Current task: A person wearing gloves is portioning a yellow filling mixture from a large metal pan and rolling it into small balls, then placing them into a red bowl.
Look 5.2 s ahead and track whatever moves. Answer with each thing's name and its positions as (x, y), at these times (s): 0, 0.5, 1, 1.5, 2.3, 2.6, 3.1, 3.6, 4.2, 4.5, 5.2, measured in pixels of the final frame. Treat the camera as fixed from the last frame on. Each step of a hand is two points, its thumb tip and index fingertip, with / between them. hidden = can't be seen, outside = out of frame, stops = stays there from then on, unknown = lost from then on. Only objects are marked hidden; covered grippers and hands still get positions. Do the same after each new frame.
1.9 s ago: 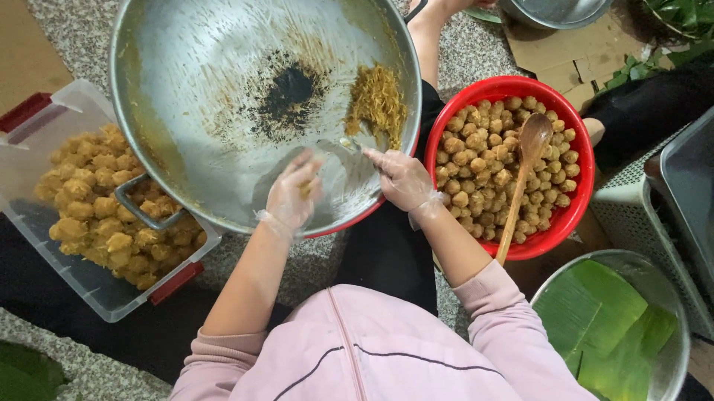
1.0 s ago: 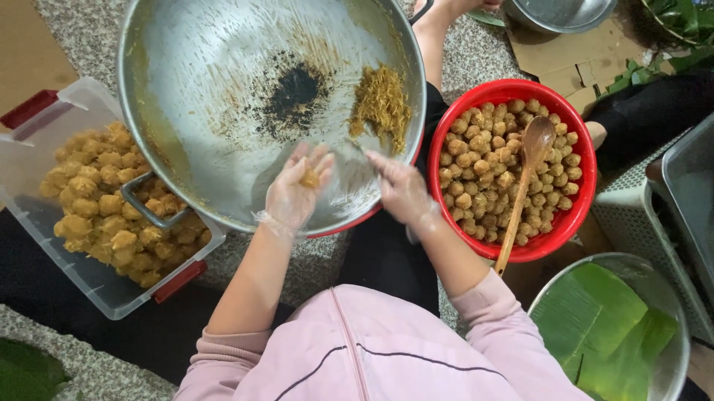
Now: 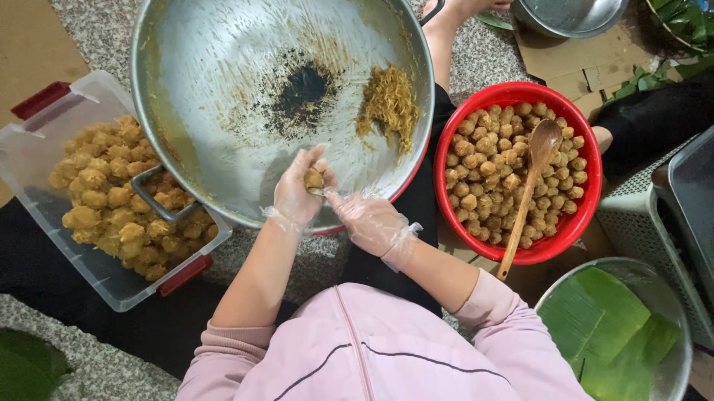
small metal spoon: (326, 194) (333, 200) (383, 125) (397, 116) (398, 117) (397, 123) (386, 155) (360, 178) (372, 159) (269, 172) (66, 283)
yellow filling ball: (314, 179) (317, 179) (307, 179) (301, 174) (106, 242) hidden hidden hidden hidden hidden hidden
yellow filling ball: hidden hidden hidden hidden hidden hidden (374, 154) (338, 179) (333, 179) (226, 208) hidden
left hand: (298, 149)/(316, 148) (288, 146)/(319, 145) (292, 148)/(323, 154) (280, 150)/(305, 155) (65, 222)/(79, 187) (70, 214)/(41, 195) (41, 229)/(35, 210) (324, 150)/(357, 162) (337, 156)/(343, 154) (197, 191)/(237, 185) (80, 331)/(46, 328)
right hand: (354, 211)/(326, 188) (355, 208)/(336, 194) (392, 138)/(383, 124) (414, 141)/(403, 116) (420, 144)/(410, 120) (416, 141)/(405, 117) (398, 164)/(395, 152) (384, 186)/(364, 177) (391, 181)/(373, 163) (292, 188)/(271, 175) (112, 284)/(85, 272)

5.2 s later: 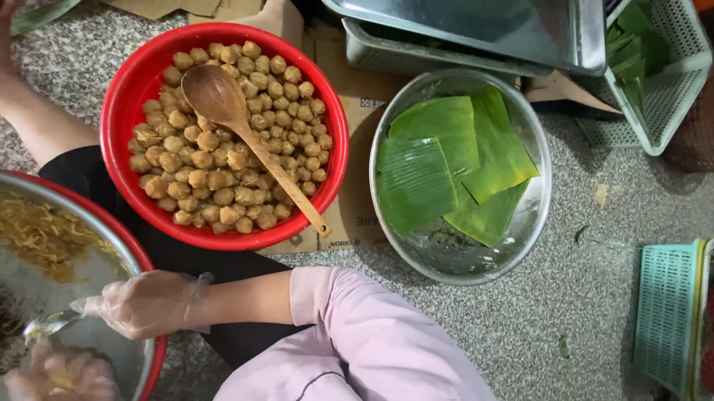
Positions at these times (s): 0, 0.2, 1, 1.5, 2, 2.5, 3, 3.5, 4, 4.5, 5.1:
small metal spoon: (61, 319) (55, 322) (301, 168) (369, 143) (361, 185) (361, 185) (361, 185) (361, 185) (361, 167) (328, 238) (379, 173)
yellow filling ball: hidden hidden hidden (282, 195) (292, 210) (289, 213) hidden hidden hidden hidden hidden
left hand: (76, 363)/(42, 362) (38, 339)/(47, 344) (218, 189)/(239, 176) (266, 171)/(283, 174) (281, 181)/(307, 175) (285, 207)/(302, 185) (238, 195)/(272, 167) (253, 214)/(257, 201) (185, 256)/(41, 211) (351, 254)/(300, 152) (259, 186)/(333, 163)
right hand: (108, 315)/(81, 304) (106, 315)/(87, 306) (328, 188)/(311, 170) (373, 161)/(369, 147) (292, 260)/(287, 198) (303, 245)/(304, 185) (283, 298)/(269, 232) (300, 217)/(306, 171) (375, 172)/(376, 170) (350, 234)/(336, 228) (375, 188)/(368, 177)

